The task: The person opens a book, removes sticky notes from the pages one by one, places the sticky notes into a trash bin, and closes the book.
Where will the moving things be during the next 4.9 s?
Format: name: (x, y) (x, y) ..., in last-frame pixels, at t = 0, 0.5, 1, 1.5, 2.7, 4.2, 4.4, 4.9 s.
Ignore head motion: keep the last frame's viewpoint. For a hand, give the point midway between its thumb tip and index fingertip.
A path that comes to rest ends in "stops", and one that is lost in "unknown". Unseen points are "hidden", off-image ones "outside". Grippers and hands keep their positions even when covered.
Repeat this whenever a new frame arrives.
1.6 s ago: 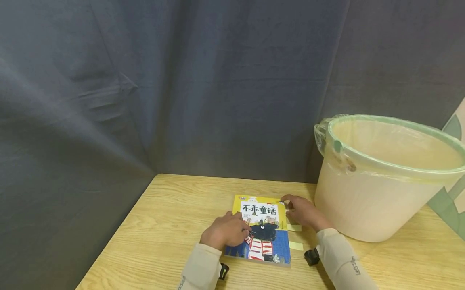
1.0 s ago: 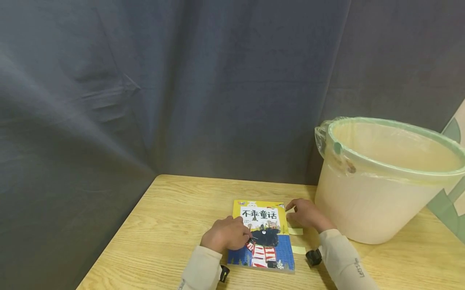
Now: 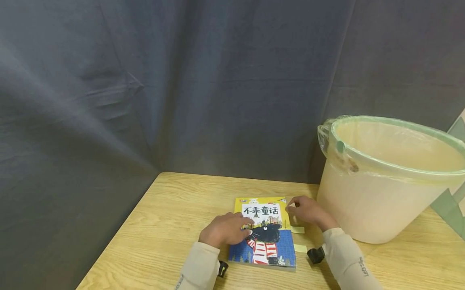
yellow sticky note strip: (291, 205) (292, 204) hidden hidden hidden (284, 194) stops
left hand: (258, 229) (256, 225) (256, 223) (255, 222) (253, 221) (301, 239) (298, 237) (277, 221)
right hand: (292, 210) (294, 209) (295, 206) (294, 204) (295, 200) (281, 193) stops

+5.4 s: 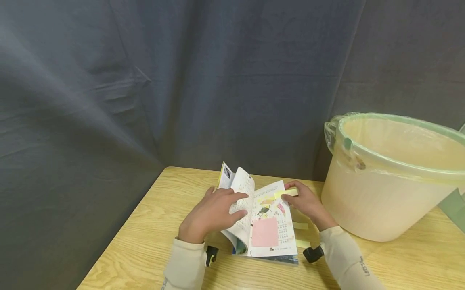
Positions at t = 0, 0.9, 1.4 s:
children's book with yellow and blue cover: (254, 219) (245, 221) (243, 224)
yellow sticky note strip: (288, 193) (289, 198) (287, 209)
left hand: (251, 205) (242, 213) (250, 223)

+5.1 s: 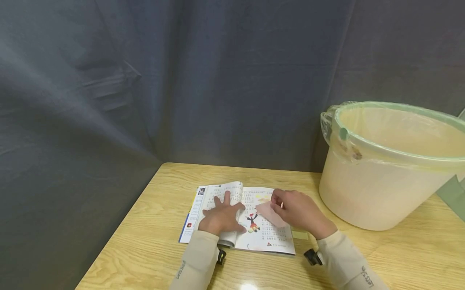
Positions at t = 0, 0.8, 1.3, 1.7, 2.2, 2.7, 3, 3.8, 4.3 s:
pink square sticky note: (270, 213) (278, 205) (283, 201) (286, 192) (288, 184) (289, 184) (291, 181) (310, 164) (332, 150)
right hand: (279, 207) (286, 198) (292, 194) (296, 188) (301, 182) (302, 180) (304, 179) (335, 163) (365, 152)

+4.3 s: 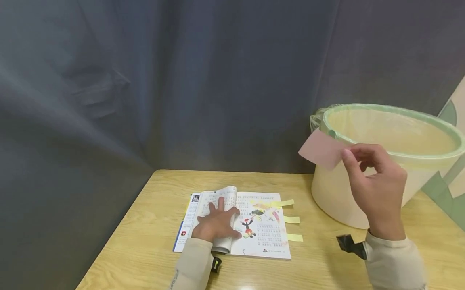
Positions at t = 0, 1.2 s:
pink square sticky note: (322, 150) (389, 121)
right hand: (353, 150) (418, 113)

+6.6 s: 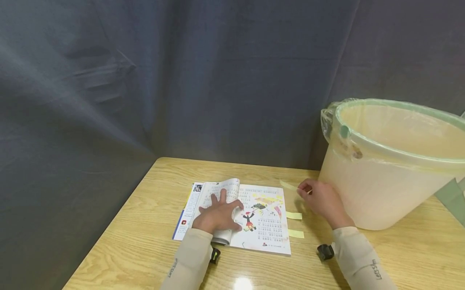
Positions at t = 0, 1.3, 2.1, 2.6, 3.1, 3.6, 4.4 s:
yellow sticky note strip: (291, 186) (284, 175) (293, 163) (331, 146) (376, 138) (425, 130) (422, 124)
right hand: (304, 192) (302, 182) (313, 174) (348, 159) (400, 148) (454, 139) (446, 134)

